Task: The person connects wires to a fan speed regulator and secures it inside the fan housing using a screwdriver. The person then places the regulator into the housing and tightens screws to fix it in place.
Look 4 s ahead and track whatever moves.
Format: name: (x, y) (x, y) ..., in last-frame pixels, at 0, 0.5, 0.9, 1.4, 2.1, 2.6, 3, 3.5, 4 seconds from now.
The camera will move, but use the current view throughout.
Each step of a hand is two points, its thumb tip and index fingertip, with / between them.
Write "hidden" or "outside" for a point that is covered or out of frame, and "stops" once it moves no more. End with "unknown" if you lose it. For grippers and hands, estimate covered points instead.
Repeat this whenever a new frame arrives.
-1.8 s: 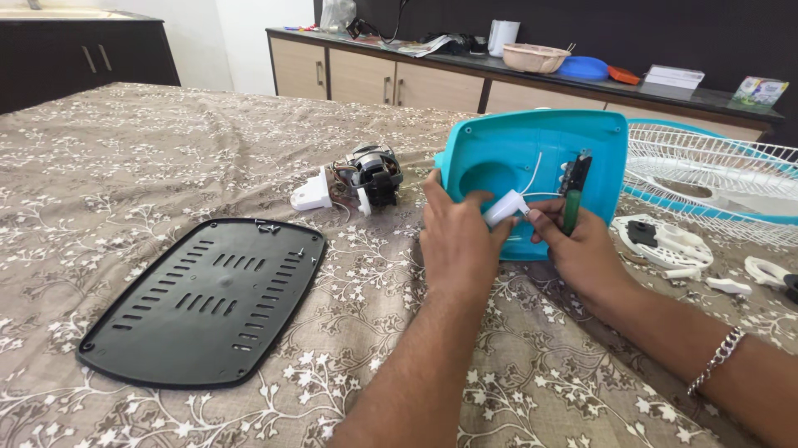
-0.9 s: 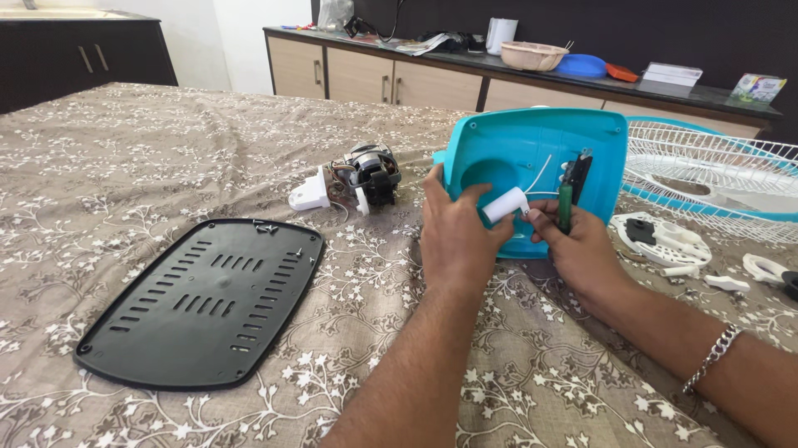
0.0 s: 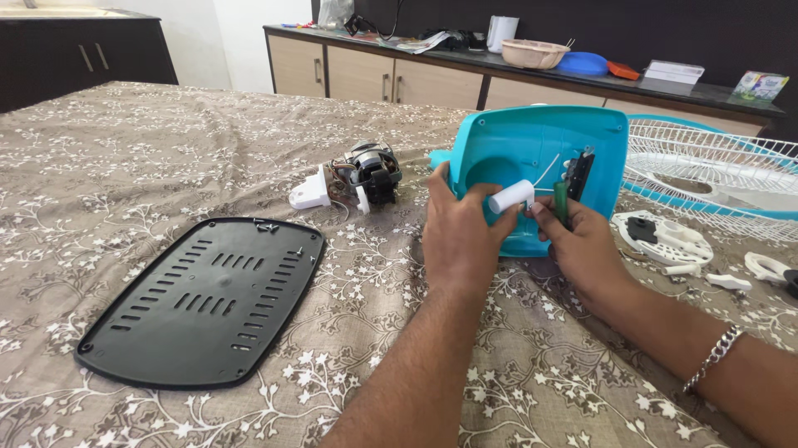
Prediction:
left hand: (517, 213)/(495, 191) (501, 209)/(496, 183) (459, 222)/(485, 176) (460, 226)/(472, 170) (462, 224)/(473, 169) (462, 224)/(476, 168) (472, 222)/(482, 175) (513, 219)/(495, 187) (507, 219)/(478, 170)

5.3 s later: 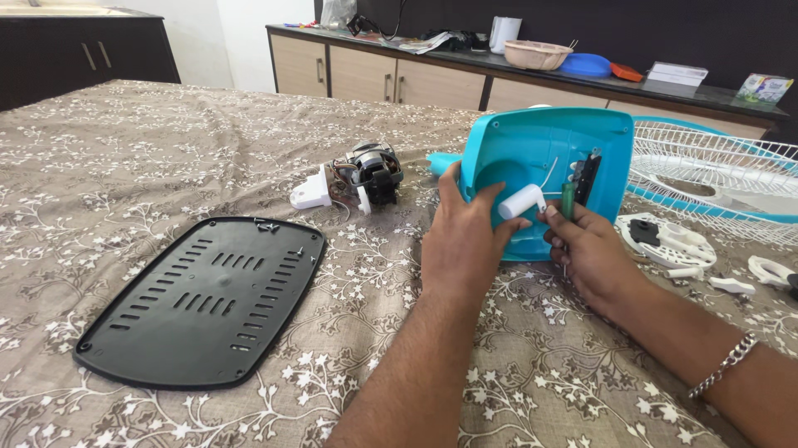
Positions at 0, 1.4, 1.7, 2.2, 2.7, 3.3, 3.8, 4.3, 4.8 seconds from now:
white cylindrical capacitor: (521, 202) (540, 200) (524, 200) (529, 200) hidden hidden hidden hidden hidden
green-handled screwdriver: (569, 204) (572, 206) (571, 204) (566, 205) (567, 207) (573, 203) (611, 212) (608, 225) (607, 215)
left hand: (526, 225)/(499, 189) (539, 221)/(521, 195) (531, 219)/(508, 185) (523, 223)/(519, 180) (539, 221)/(547, 200) (533, 211)/(540, 206) stops
right hand: (549, 210)/(540, 217) (559, 213)/(544, 219) (552, 211)/(541, 218) (547, 212)/(539, 212) (551, 216)/(540, 209) (555, 210)/(543, 210) (590, 217)/(581, 214) (593, 234)/(604, 220) (586, 217)/(598, 206)

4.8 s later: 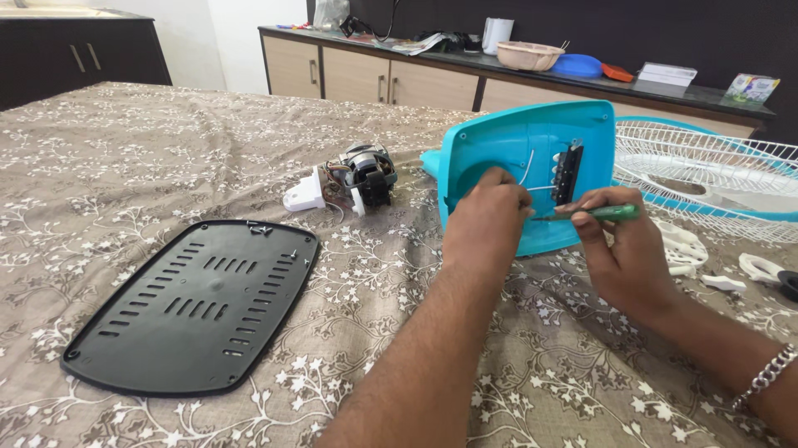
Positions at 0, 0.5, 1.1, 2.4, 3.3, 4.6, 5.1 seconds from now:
green-handled screwdriver: (598, 214) (586, 218) (588, 218) (577, 215) (558, 216) (567, 212) (561, 218)
left hand: (529, 214)/(528, 204) (524, 213)/(529, 201) (521, 211)/(530, 202) (530, 213)/(521, 206) (528, 212)/(522, 209) (494, 169)/(440, 149) (456, 166)/(437, 164)
right hand: (577, 217)/(589, 205) (567, 223)/(582, 208) (568, 223)/(581, 210) (564, 224)/(591, 204) (557, 230)/(565, 208) (572, 228)/(575, 198) (563, 235)/(561, 203)

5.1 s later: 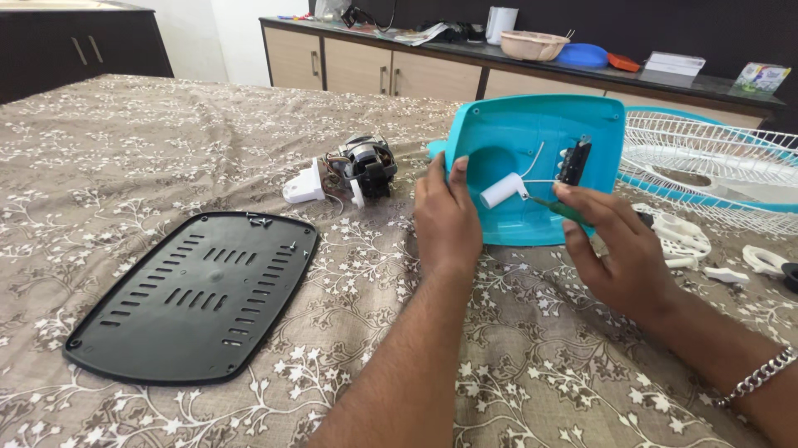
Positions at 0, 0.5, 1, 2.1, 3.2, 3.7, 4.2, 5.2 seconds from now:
green-handled screwdriver: (565, 210) (569, 216) (555, 210) (550, 208) (631, 204) (615, 210) (612, 212) (608, 218)
left hand: (459, 158)/(439, 155) (464, 159)/(443, 157) (464, 160)/(443, 157) (462, 157)/(443, 158) (443, 176)/(415, 148) (592, 149)/(600, 118) (589, 160)/(596, 144) (584, 164)/(601, 141)
right hand: (567, 227)/(565, 195) (572, 227)/(573, 195) (557, 235)/(553, 205) (560, 226)/(557, 201) (604, 199)/(611, 186) (571, 219)/(600, 178) (573, 220)/(594, 194) (570, 223)/(594, 187)

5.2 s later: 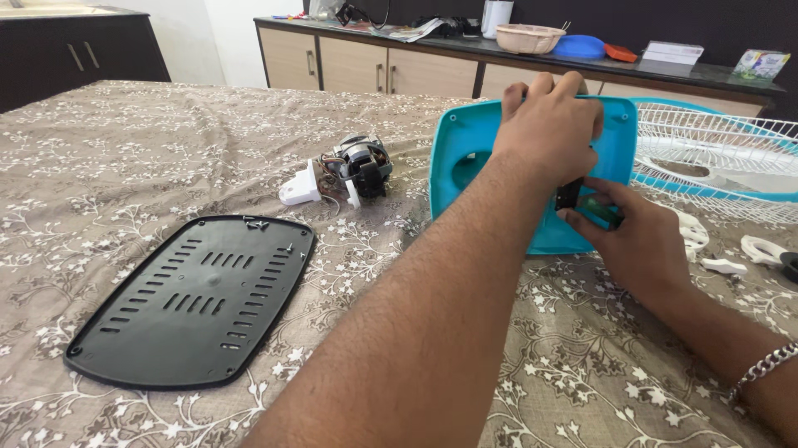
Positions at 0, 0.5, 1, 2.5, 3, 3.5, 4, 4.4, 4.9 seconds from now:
left hand: (575, 158)/(592, 134) (576, 159)/(590, 139) (564, 174)/(586, 141) (567, 160)/(588, 145) (566, 161)/(588, 146) (561, 163)/(591, 132) (579, 161)/(601, 127) (513, 44)/(499, 41) (297, 219)/(250, 229)
right hand: (563, 217)/(586, 181) (566, 234)/(588, 207) (569, 229)/(592, 219) (564, 227)/(587, 228) (564, 227)/(583, 224) (570, 226)/(606, 209) (571, 235)/(603, 205) (572, 219)/(607, 194) (573, 223)/(602, 203)

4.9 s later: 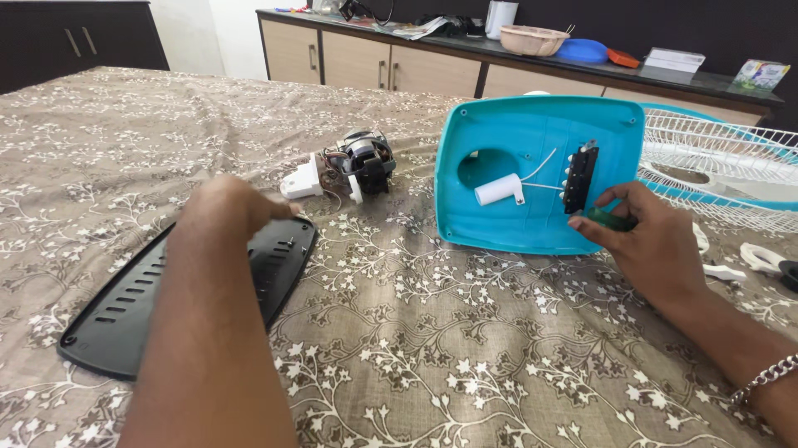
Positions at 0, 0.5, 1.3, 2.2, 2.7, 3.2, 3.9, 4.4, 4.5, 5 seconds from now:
green-handled screwdriver: (607, 220) (605, 221) (636, 216) (653, 178) (655, 141) (637, 136) (639, 140) (635, 152) (632, 152) (623, 160)
small metal screw: hidden hidden (571, 181) (589, 158) (598, 146) (594, 145) (593, 146) (595, 145) (594, 144) hidden
left hand: (299, 214)/(252, 224) (305, 239)/(258, 233) (580, 188)/(562, 174) (588, 163)/(623, 114) (577, 155)/(590, 147) (591, 156)/(595, 139) (596, 155)/(590, 146) (592, 160)/(589, 141) (592, 158)/(588, 141) (578, 162)/(596, 134)
right hand: (576, 225)/(605, 206) (572, 227)/(602, 208) (589, 209)/(583, 187) (602, 187)/(604, 184) (619, 154)/(607, 153) (605, 148)/(599, 161) (598, 152)/(597, 162) (606, 165)/(610, 145) (605, 159)/(608, 136) (607, 171)/(608, 147)

